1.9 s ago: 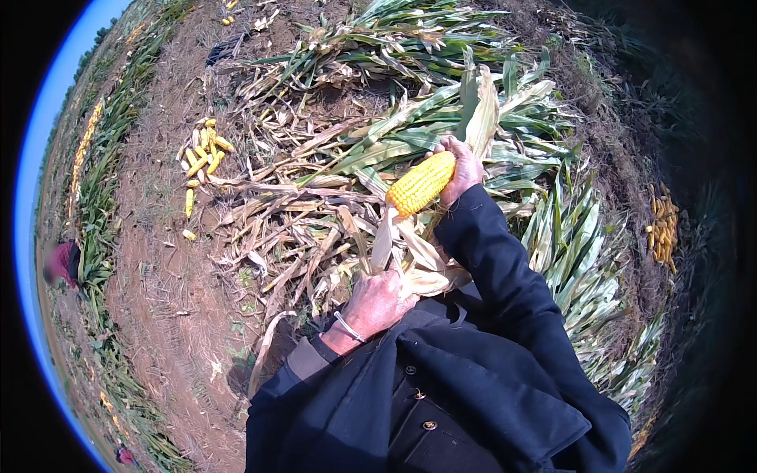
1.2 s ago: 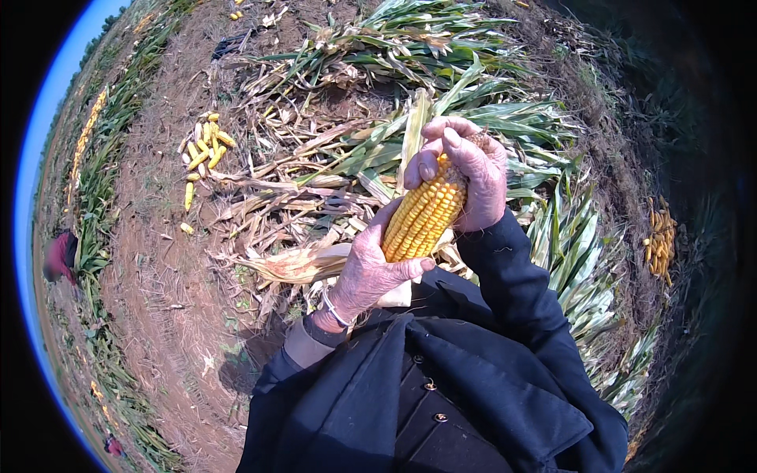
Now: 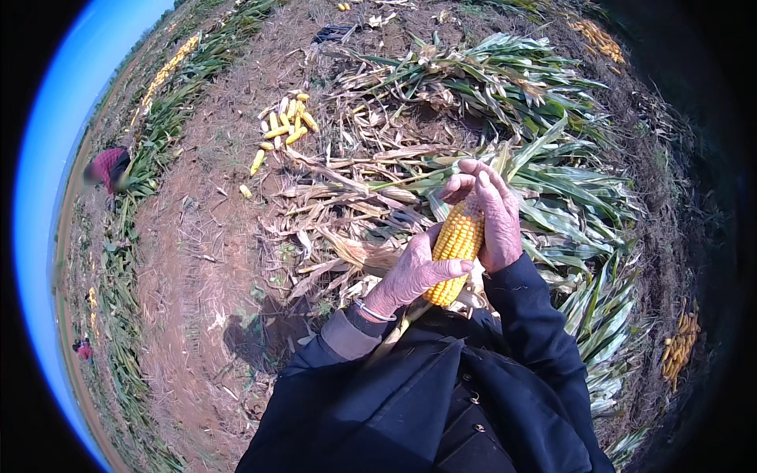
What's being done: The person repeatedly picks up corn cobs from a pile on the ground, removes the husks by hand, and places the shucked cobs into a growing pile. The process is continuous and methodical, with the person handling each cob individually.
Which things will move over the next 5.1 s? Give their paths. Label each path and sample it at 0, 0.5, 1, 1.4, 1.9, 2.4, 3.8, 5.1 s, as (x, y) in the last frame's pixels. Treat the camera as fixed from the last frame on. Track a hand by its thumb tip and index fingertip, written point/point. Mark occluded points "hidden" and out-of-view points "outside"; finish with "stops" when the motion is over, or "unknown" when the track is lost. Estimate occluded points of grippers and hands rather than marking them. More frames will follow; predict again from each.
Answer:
yellow corn cob: (455, 252) (336, 310) hidden hidden hidden hidden hidden hidden
corn stalk with dry husk: (438, 284) (438, 284) (441, 283) (506, 226) (595, 224) (643, 406) hidden hidden
left hand: (463, 259)/(460, 232) (335, 279)/(341, 286) (371, 236)/(382, 232) (456, 269)/(461, 262) (596, 264)/(603, 245) (570, 273)/(576, 265) (389, 246)/(386, 245) (426, 257)/(419, 254)
right hand: (484, 173)/(468, 165) (418, 278)/(431, 273) (429, 274)/(444, 270) (480, 251)/(489, 229) (505, 268)/(524, 239) (643, 391)/(636, 388) (491, 359)/(491, 359) (454, 290)/(451, 293)

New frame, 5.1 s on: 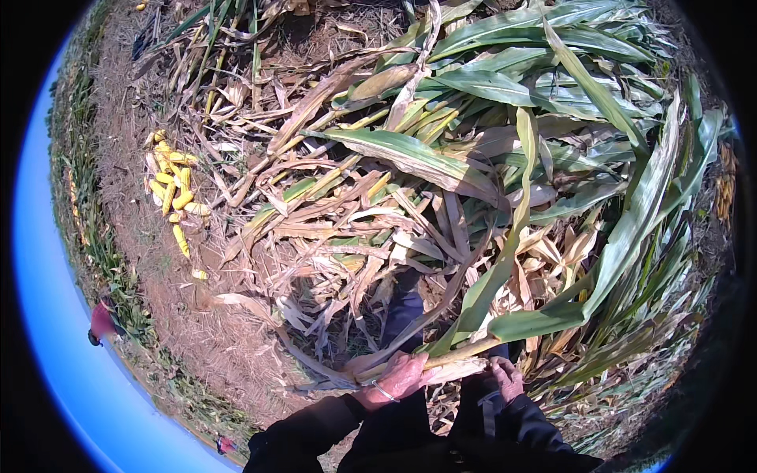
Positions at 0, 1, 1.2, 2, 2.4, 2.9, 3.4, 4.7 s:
corn stalk with green leaves: (479, 345) outside outside outside outside outside outside outside
large ear of corn: (455, 370) outside outside outside outside outside outside outside
left hand: (433, 371)/(421, 362) outside outside outside outside outside unknown

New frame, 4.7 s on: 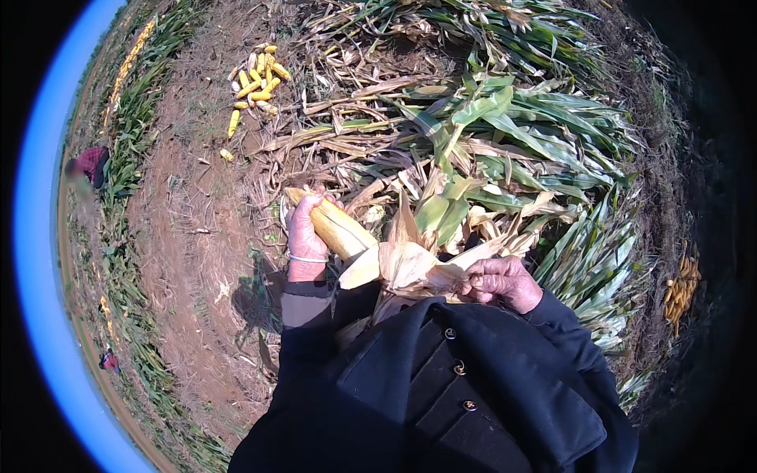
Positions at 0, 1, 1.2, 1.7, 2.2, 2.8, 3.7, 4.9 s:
corn stalk with green leaves: (416, 236) (474, 151) (477, 150) (459, 150) (429, 182) (386, 215) (399, 215) (416, 228)
large ear of corn: (336, 227) (469, 192) (470, 203) (438, 220) (414, 201) (294, 195) (334, 179) (455, 157)
left hand: (315, 202)/(320, 196) (466, 238)/(445, 199) (466, 243)/(444, 207) (452, 243)/(430, 204) (385, 214)/(402, 200) (277, 175)/(283, 170) (311, 160)/(324, 151) (449, 223)/(438, 175)
right hand: (477, 280)/(466, 283) (519, 183)/(500, 152) (494, 156)/(481, 164) (434, 215)/(430, 189) (375, 239)/(367, 244) (485, 197)/(484, 186) (432, 159)/(422, 164) (490, 74)/(484, 56)

